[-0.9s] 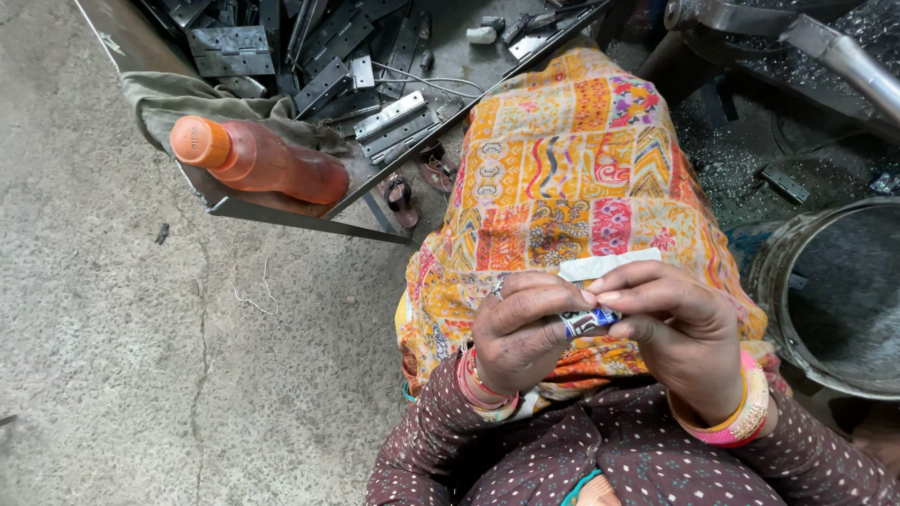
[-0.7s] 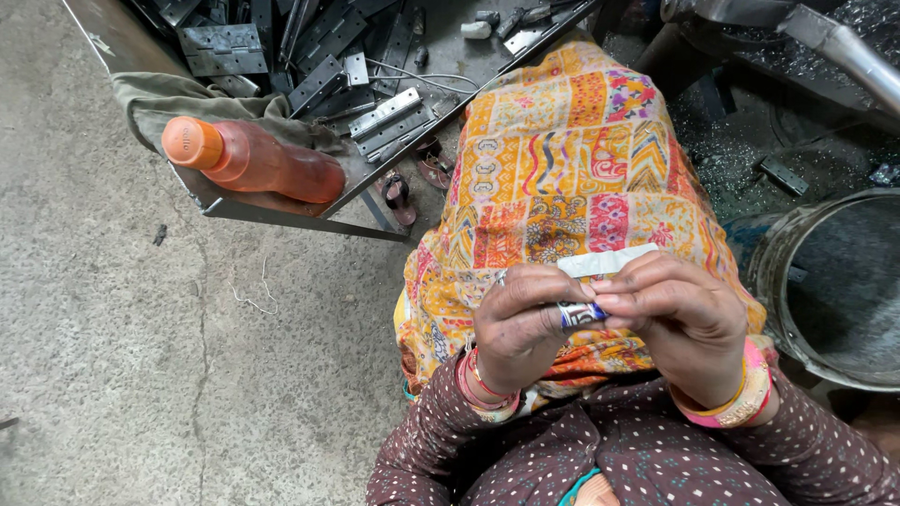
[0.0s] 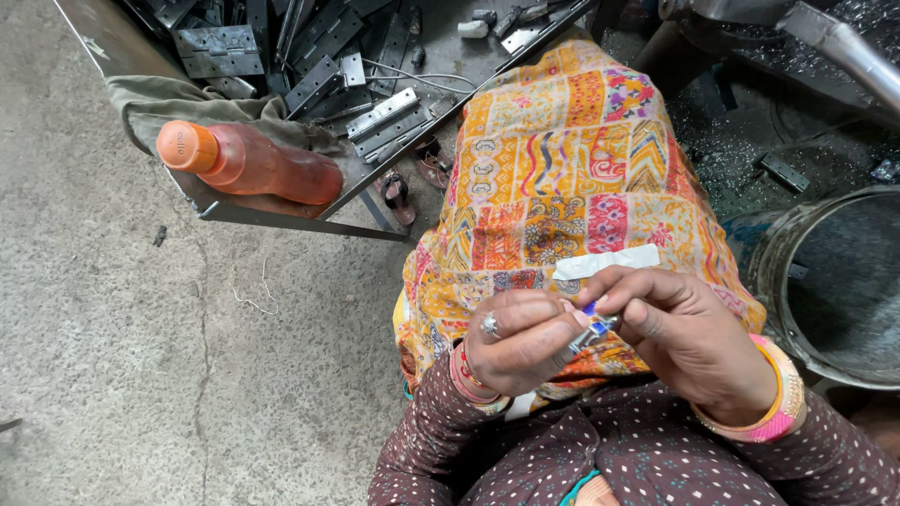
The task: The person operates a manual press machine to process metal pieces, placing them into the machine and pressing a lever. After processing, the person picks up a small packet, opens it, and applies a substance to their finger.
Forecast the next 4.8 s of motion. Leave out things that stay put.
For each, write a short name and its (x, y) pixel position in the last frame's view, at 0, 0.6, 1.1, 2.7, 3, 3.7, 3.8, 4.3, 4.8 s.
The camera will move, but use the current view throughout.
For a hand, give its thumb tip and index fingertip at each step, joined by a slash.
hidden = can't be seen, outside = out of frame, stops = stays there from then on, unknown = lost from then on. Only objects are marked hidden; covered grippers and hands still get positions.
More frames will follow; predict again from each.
small blue and white packet wrapper: (592, 327) (584, 326) (541, 247) (528, 259) (484, 219) (523, 59) (505, 76) (567, 133) (545, 130)
white tape strip: hidden hidden hidden hidden outside (564, 136) (555, 146) (591, 221) (591, 244)
left hand: (574, 329)/(576, 319) (575, 328)/(573, 311) (553, 246)/(534, 234) (537, 266)/(526, 260) (500, 223)/(491, 218) (537, 67)/(528, 62) (531, 76)/(522, 70) (588, 145)/(572, 138) (559, 148)/(547, 137)
right hand: (631, 314)/(609, 309) (609, 319)/(605, 299) (561, 244)/(561, 224) unknown

